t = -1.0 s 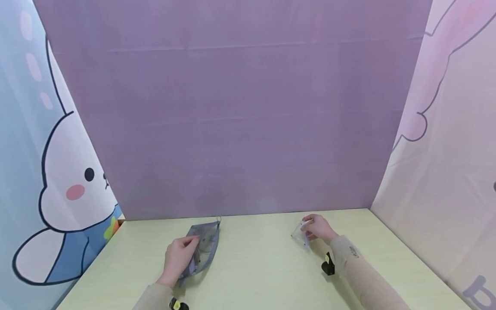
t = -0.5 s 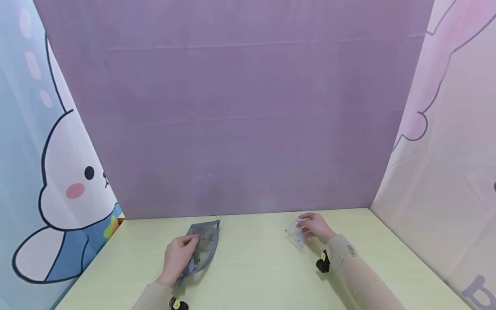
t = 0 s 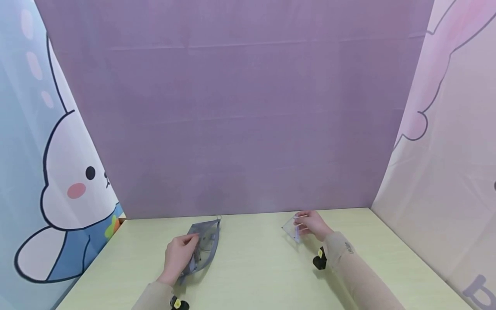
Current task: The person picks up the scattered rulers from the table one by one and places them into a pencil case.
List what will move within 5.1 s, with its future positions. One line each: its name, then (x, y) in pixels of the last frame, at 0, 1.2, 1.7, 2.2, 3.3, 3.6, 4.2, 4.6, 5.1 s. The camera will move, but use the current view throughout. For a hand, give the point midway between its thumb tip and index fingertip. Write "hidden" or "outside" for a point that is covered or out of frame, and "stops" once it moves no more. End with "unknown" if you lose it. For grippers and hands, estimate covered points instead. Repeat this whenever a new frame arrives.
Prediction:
clear plastic triangle ruler: (292, 230) (267, 233) (258, 234) (248, 235) (233, 237) (228, 239) (219, 240) (214, 241) (209, 243)
right hand: (295, 219) (270, 224) (260, 225) (250, 226) (234, 227) (229, 229) (219, 231) (214, 233) (208, 235)

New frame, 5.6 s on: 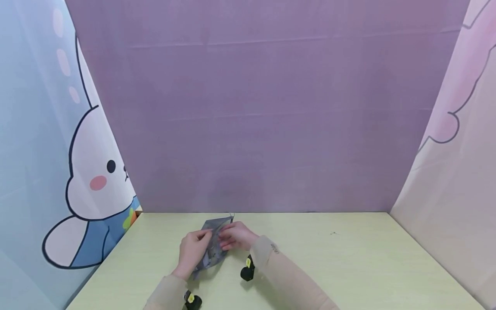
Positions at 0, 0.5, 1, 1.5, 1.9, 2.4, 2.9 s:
right hand: (217, 235) (213, 238) (211, 241) (211, 241) (213, 240) (224, 235) (253, 228)

